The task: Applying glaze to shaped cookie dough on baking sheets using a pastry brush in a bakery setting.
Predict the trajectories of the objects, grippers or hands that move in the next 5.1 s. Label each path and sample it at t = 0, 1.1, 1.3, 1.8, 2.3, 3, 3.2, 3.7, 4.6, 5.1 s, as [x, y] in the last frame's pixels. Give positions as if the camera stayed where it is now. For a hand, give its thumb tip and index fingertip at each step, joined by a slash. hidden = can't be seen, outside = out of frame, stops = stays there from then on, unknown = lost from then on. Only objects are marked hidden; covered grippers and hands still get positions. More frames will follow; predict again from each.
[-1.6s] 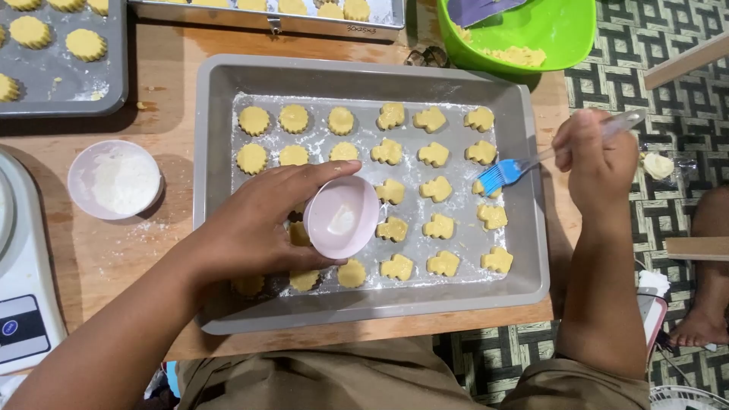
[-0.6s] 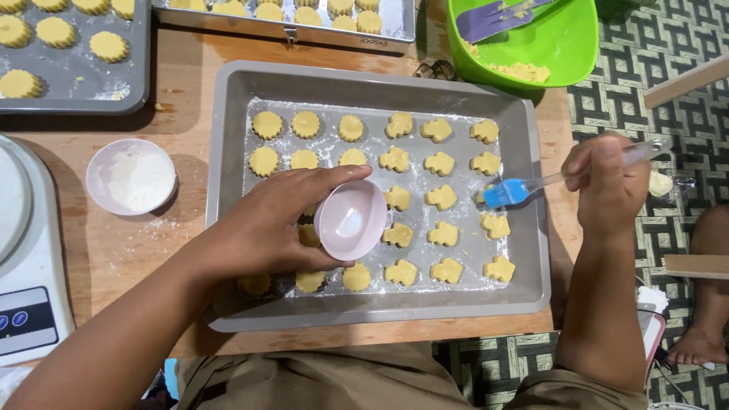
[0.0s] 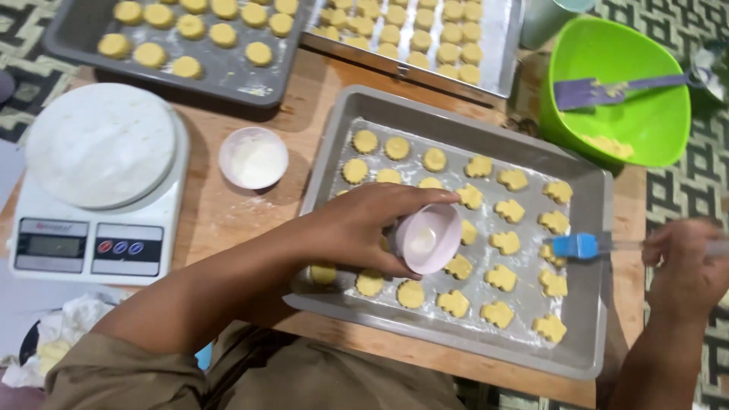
small pink glaze bowl: [429, 238] [429, 238] [431, 239] [428, 233] [428, 234] [432, 238] [427, 223] [425, 242] [422, 253] [421, 259]
blue pastry brush with clear handle: [627, 245] [645, 245] [628, 244] [639, 241] [671, 230] [626, 268] [598, 279] [543, 257] [508, 248] [505, 252]
left hand: [413, 278]/[456, 197] [410, 279]/[454, 198] [415, 279]/[457, 198] [405, 274]/[454, 194] [407, 273]/[452, 193] [415, 278]/[456, 194] [412, 271]/[448, 181] [404, 283]/[459, 199] [408, 289]/[459, 213] [404, 294]/[461, 223]
right hand: [688, 219]/[654, 242] [722, 220]/[683, 242] [692, 223]/[648, 241] [690, 212]/[663, 238] outside/[721, 224] [723, 289]/[675, 294] [719, 292]/[657, 287] [601, 264]/[574, 260] [541, 239]/[523, 246] [523, 240]/[521, 248]

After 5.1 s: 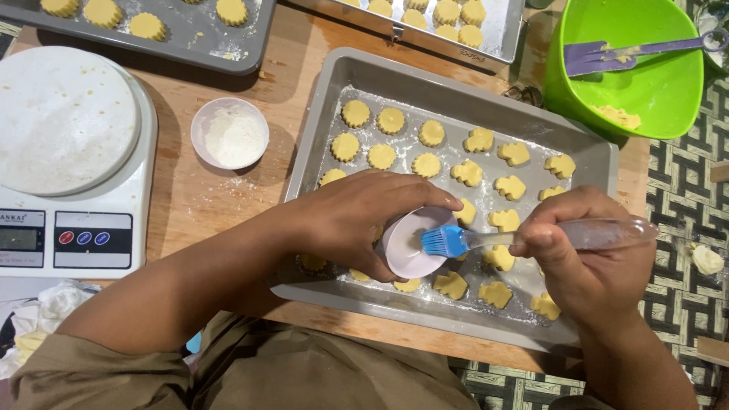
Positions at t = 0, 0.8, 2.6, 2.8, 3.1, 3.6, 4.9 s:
small pink glaze bowl: [415, 245] [412, 247] [423, 216] stops
blue pastry brush with clear handle: [508, 239] [498, 236] [628, 205] [683, 183] [681, 188] [641, 183] [642, 183]
left hand: [396, 283]/[458, 205] [396, 284]/[456, 208] [409, 267]/[450, 170] [408, 266]/[447, 168] stops
right hand: [531, 226]/[526, 233] [515, 230]/[514, 232] outside/[702, 226] outside outside [694, 145]/[665, 171] [697, 153]/[667, 172]

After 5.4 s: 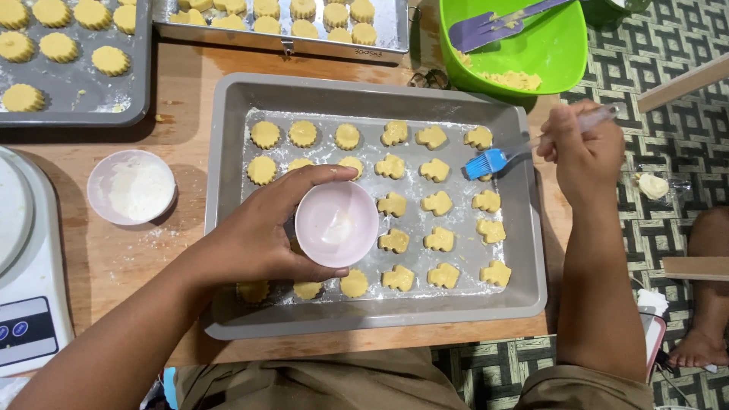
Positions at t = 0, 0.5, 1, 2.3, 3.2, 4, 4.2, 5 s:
blue pastry brush with clear handle: [535, 143] [558, 134] [551, 140] [547, 140] [549, 138] [553, 137] [555, 141] [559, 130]
right hand: [561, 104]/[550, 126] [591, 92]/[577, 116] [582, 97]/[568, 123] [579, 98]/[567, 120] [582, 98]/[567, 119] [581, 97]/[565, 122] [589, 98]/[573, 122] [599, 93]/[582, 117]

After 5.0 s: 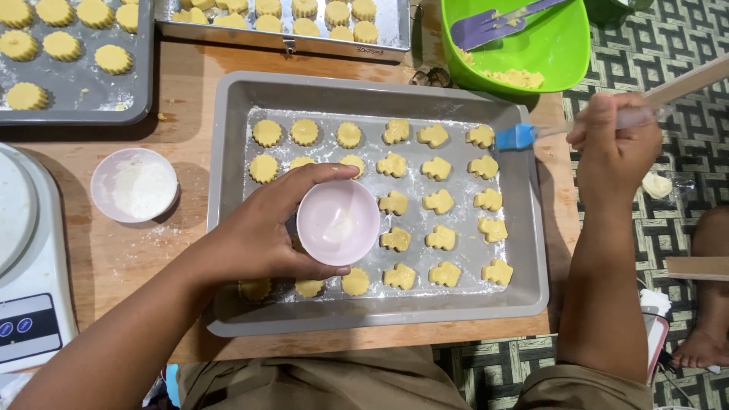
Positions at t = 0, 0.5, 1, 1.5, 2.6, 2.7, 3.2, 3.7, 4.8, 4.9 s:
blue pastry brush with clear handle: [563, 129] [563, 113] [563, 120] [559, 115] [561, 120] [550, 122] [542, 126] [542, 124] [564, 116] [564, 118]
right hand: [603, 92]/[585, 115] [613, 90]/[591, 104] [615, 90]/[587, 110] [629, 89]/[575, 100] [610, 92]/[572, 115] [597, 93]/[563, 116] [586, 97]/[558, 117] [585, 96]/[557, 116] [611, 95]/[590, 111] [604, 97]/[589, 112]

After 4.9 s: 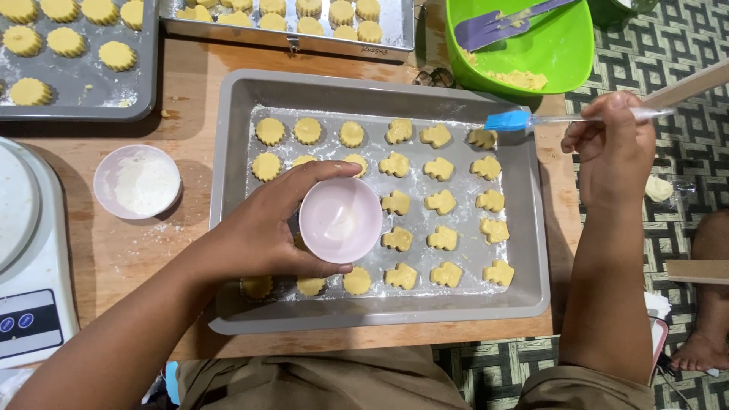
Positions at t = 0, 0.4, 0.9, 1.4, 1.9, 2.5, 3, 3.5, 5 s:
blue pastry brush with clear handle: [569, 118] [570, 119] [558, 125] [557, 126] [548, 128] stops
right hand: [611, 98]/[595, 113] [620, 91]/[592, 113] [601, 93]/[577, 118] [602, 93]/[577, 118] [585, 96]/[563, 120] stops

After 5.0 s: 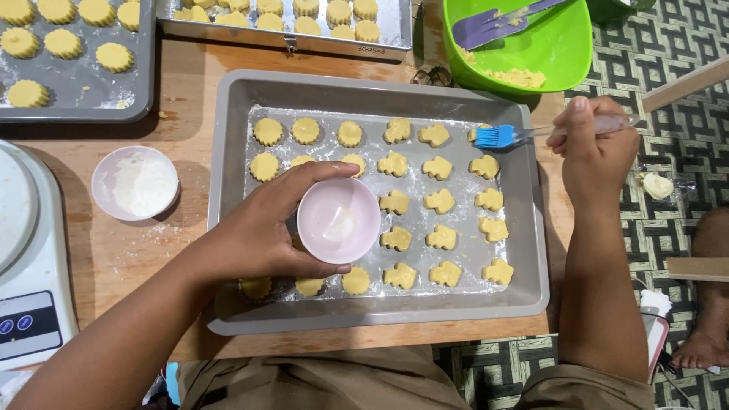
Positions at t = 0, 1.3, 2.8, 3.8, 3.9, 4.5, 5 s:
small pink glaze bowl: [338, 220] [340, 220] [339, 219] [338, 219] [338, 219] [337, 218] [131, 230]
blue pastry brush with clear handle: [547, 130] [562, 126] [543, 131] [590, 119] [592, 120] [588, 121] [602, 136]
left hand: [340, 275]/[353, 170] [340, 275]/[353, 169] [340, 274]/[353, 169] [340, 275]/[352, 169] [340, 275]/[352, 170] [339, 273]/[351, 168] [186, 318]/[107, 127]
right hand: [580, 98]/[561, 121] [598, 96]/[577, 119] [576, 100]/[558, 123] [640, 91]/[621, 109] [644, 92]/[622, 110] [639, 93]/[617, 111] [674, 100]/[634, 124]

